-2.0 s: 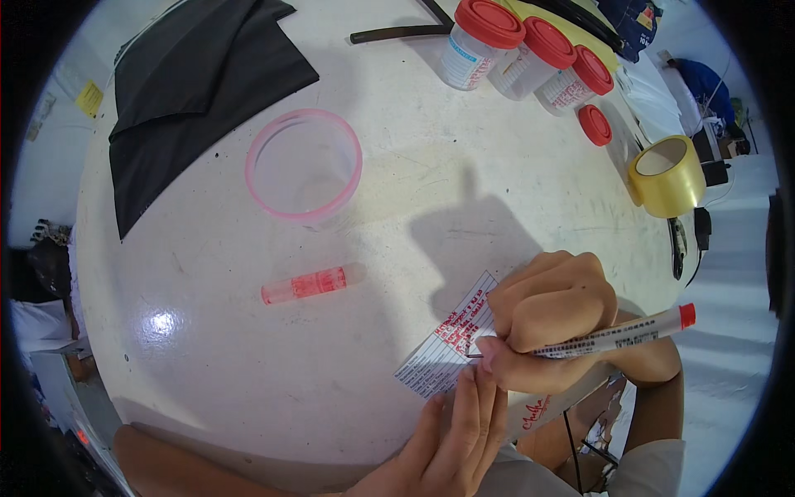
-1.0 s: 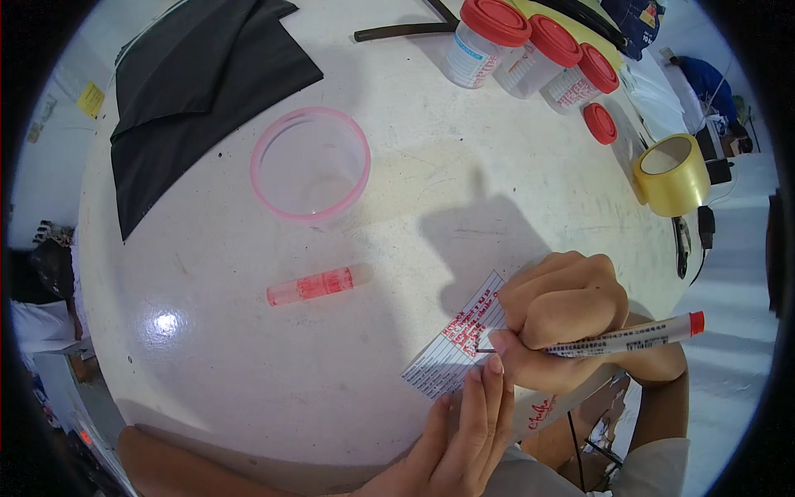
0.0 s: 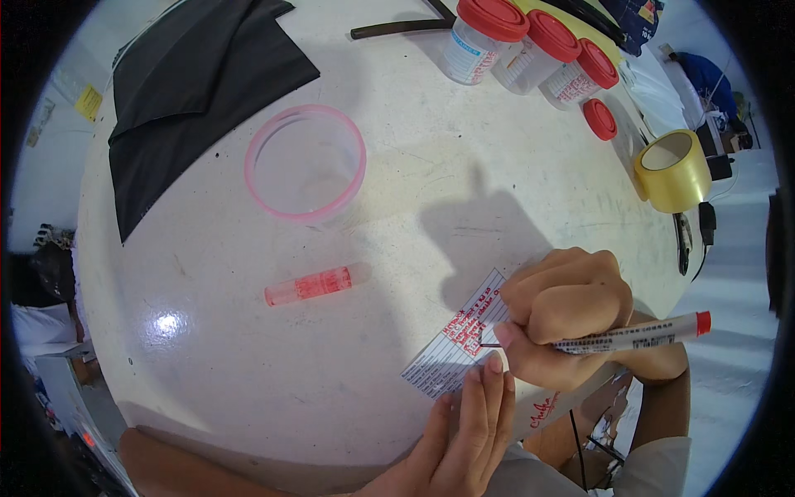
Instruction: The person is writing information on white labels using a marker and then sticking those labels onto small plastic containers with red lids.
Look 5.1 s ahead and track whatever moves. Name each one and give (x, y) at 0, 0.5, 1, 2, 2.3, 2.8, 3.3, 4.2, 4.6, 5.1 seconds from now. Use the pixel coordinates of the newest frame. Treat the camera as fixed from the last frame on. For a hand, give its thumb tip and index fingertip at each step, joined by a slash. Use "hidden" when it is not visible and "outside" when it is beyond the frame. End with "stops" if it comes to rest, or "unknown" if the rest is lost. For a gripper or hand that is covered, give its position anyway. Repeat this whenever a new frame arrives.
white marker with red end: (617, 338) (620, 333) (620, 349) (620, 355) (622, 341) (624, 346) (624, 346) (628, 351) (622, 345) (614, 311)
left hand: (476, 438)/(496, 381) (476, 437)/(493, 381) (479, 436)/(497, 385) (475, 442)/(491, 386) (476, 438)/(492, 382) (472, 440)/(489, 386) (474, 435)/(494, 380) (467, 438)/(482, 389) (466, 437)/(481, 387) (457, 431)/(473, 382)
right hand: (500, 327)/(563, 331) (502, 324)/(565, 329) (501, 343)/(562, 346) (497, 337)/(561, 343) (502, 332)/(566, 337) (501, 335)/(563, 340) (506, 330)/(567, 334) (507, 339)/(566, 344) (505, 336)/(568, 339) (519, 351)/(513, 320)

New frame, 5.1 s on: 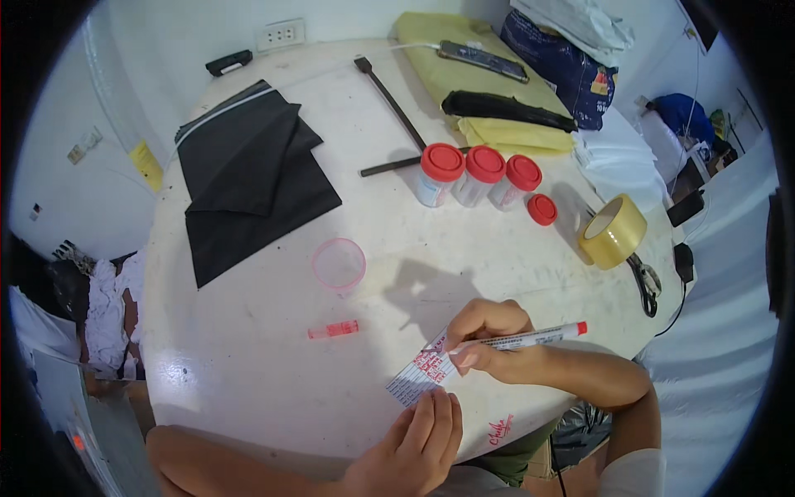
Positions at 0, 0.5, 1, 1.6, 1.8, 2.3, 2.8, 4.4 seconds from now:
white marker with red end: (524, 339) (483, 352) (504, 341) (437, 370) (428, 373) (518, 328) (537, 318) (530, 331)
white label with red writing: (424, 370) (438, 390) (486, 389) (567, 332) (569, 334) (515, 370) (438, 354) (424, 343)
left hand: (435, 447)/(443, 406) (434, 419)/(436, 396) (447, 403)/(449, 379) (500, 394)/(502, 372) (501, 393)/(503, 371) (472, 394)/(480, 361) (445, 399)/(453, 370) (458, 419)/(454, 380)
right hand: (453, 362)/(456, 350) (421, 367)/(426, 355) (451, 357)/(453, 344) (399, 398)/(416, 363) (396, 401)/(409, 367) (474, 342)/(474, 330) (516, 316)/(468, 294) (465, 340)/(493, 341)

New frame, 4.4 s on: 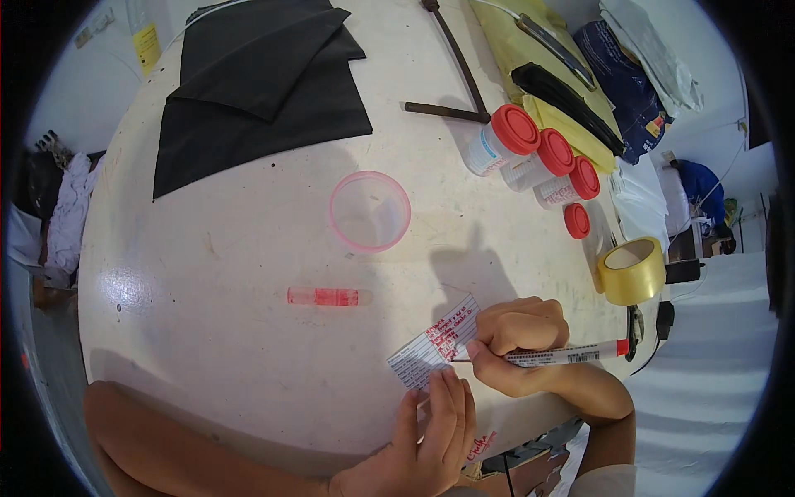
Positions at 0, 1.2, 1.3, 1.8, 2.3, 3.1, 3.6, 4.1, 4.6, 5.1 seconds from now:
white marker with red end: (549, 355) (557, 359) (558, 359) (573, 315) (567, 298) (578, 346) (594, 457) (521, 463) (560, 438) (538, 314)
translucent red marker cap: (329, 297) (329, 297) (329, 297) (329, 297) (336, 293) (415, 318) (495, 423) (452, 457) (484, 405) (512, 220)
white label with red writing: (436, 344) (436, 345) (436, 346) (440, 349) (507, 411) stops
right hand: (470, 344)/(506, 355) (476, 344)/(514, 353) (477, 342)/(515, 351) (498, 306)/(529, 311) (532, 259)/(515, 245) (572, 287)/(540, 301) (582, 406)/(526, 426) (488, 447)/(481, 473) (518, 398)/(514, 412) (517, 324)/(511, 295)

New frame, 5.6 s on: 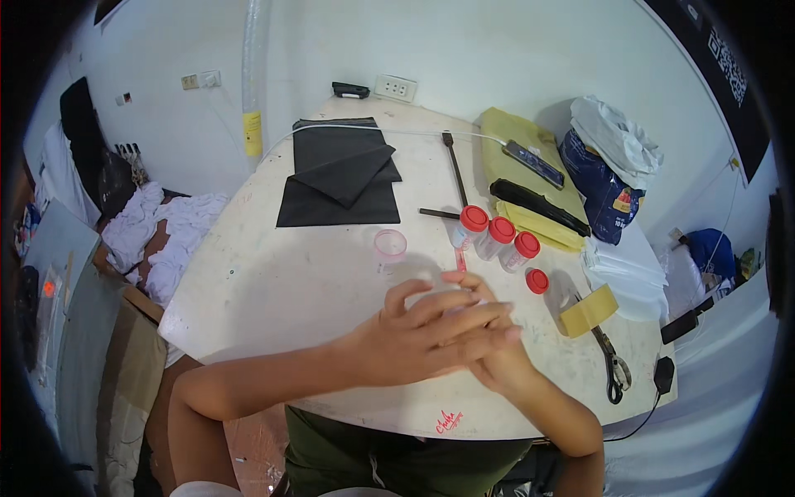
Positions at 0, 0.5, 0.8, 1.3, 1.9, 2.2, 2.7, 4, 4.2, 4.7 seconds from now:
white label with red writing: (431, 275) (420, 229) (430, 235) (418, 248) (423, 250) (424, 252) (405, 253) (416, 222) (420, 224) (412, 235)
clear plastic container with pinkish rim: (390, 250) (395, 255) (413, 268) (412, 276) (415, 272) (416, 269) (400, 253) (418, 223) (421, 225) (423, 232)
left hand: (454, 349)/(501, 325) (409, 275)/(389, 201) (424, 285)/(408, 211) (428, 292)/(410, 207) (428, 287)/(411, 200) (428, 282)/(410, 194) (424, 239)/(405, 201) (418, 247)/(405, 163) (421, 251)/(404, 165) (416, 256)/(415, 168)
right hand: (447, 331)/(444, 274) (421, 203)/(418, 207) (408, 226)/(411, 225) (409, 217)/(409, 240) (419, 217)/(411, 233) (426, 222)/(415, 236) (452, 200)/(414, 214) (440, 236)/(423, 229) (438, 243)/(422, 232) (447, 242)/(433, 234)

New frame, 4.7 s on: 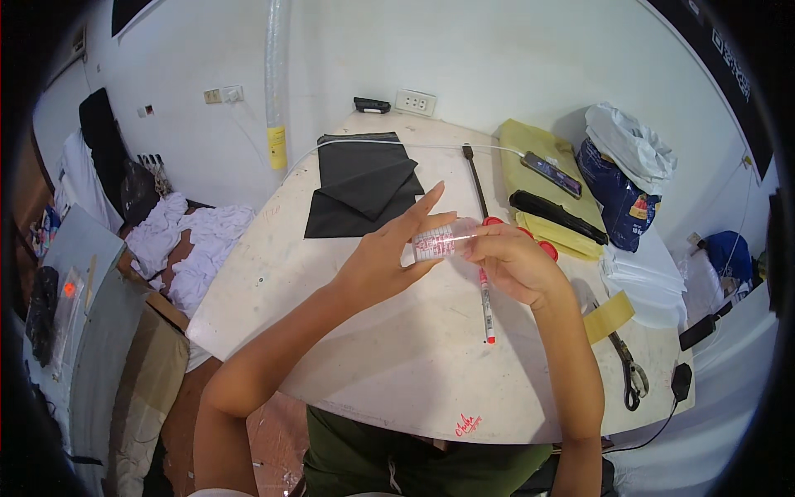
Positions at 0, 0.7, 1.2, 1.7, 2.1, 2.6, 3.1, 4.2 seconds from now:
white label with red writing: (434, 244) (433, 244) (458, 252) (453, 262) (453, 260) (437, 242) (454, 257) (463, 275)
clear plastic container with pinkish rim: (443, 241) (443, 240) (462, 248) (458, 255) (459, 256) (441, 234) (457, 254) (467, 271)
red screw lid: (556, 289) (556, 289) (556, 289) (556, 289) (556, 289) (556, 289) (569, 285) (503, 265)
left hand: (437, 264)/(435, 181) (425, 259)/(439, 184) (443, 260)/(451, 216) (443, 271)/(450, 239) (442, 272)/(451, 241) (432, 255)/(437, 229) (434, 257)/(448, 254) (451, 282)/(463, 253)
right hand: (467, 250)/(454, 243) (460, 260)/(443, 246) (474, 259)/(459, 247) (470, 242)/(463, 259) (469, 244)/(466, 264) (570, 261)/(576, 249) (567, 297)/(578, 286) (509, 291)/(499, 264)

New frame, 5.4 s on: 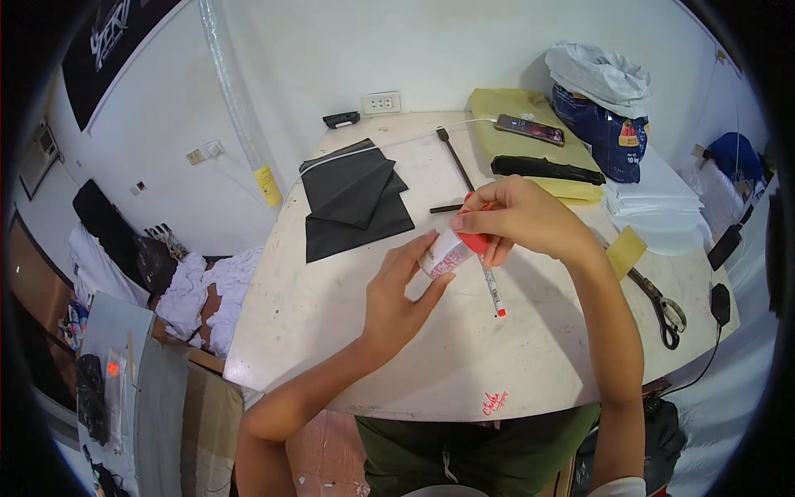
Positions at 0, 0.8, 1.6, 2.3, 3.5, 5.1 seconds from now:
white label with red writing: (446, 260) (421, 249) (440, 255) (438, 254) hidden hidden
clear plastic container with pinkish rim: (447, 253) (420, 244) (440, 251) (438, 252) (433, 249) hidden
red screw lid: (472, 234) (419, 227) (439, 236) (440, 238) (430, 239) hidden
red-lidded container with blue-striped label: (471, 200) (452, 221) (428, 215) (433, 210) stops
clear container with white label: (506, 225) (506, 225) (506, 225) (506, 225) (469, 257) (450, 240)
red screw lid: hidden hidden hidden hidden (507, 238) (525, 187)
left hand: (445, 275)/(429, 231) (419, 262)/(411, 231) (435, 264)/(425, 241) (445, 258)/(435, 233) (465, 278)/(455, 232) (447, 273)/(436, 218)
right hand: (456, 218)/(465, 228) (465, 217)/(451, 198) (437, 210)/(420, 191) (455, 191)/(437, 160) (460, 226)/(487, 240) (514, 245)/(483, 186)

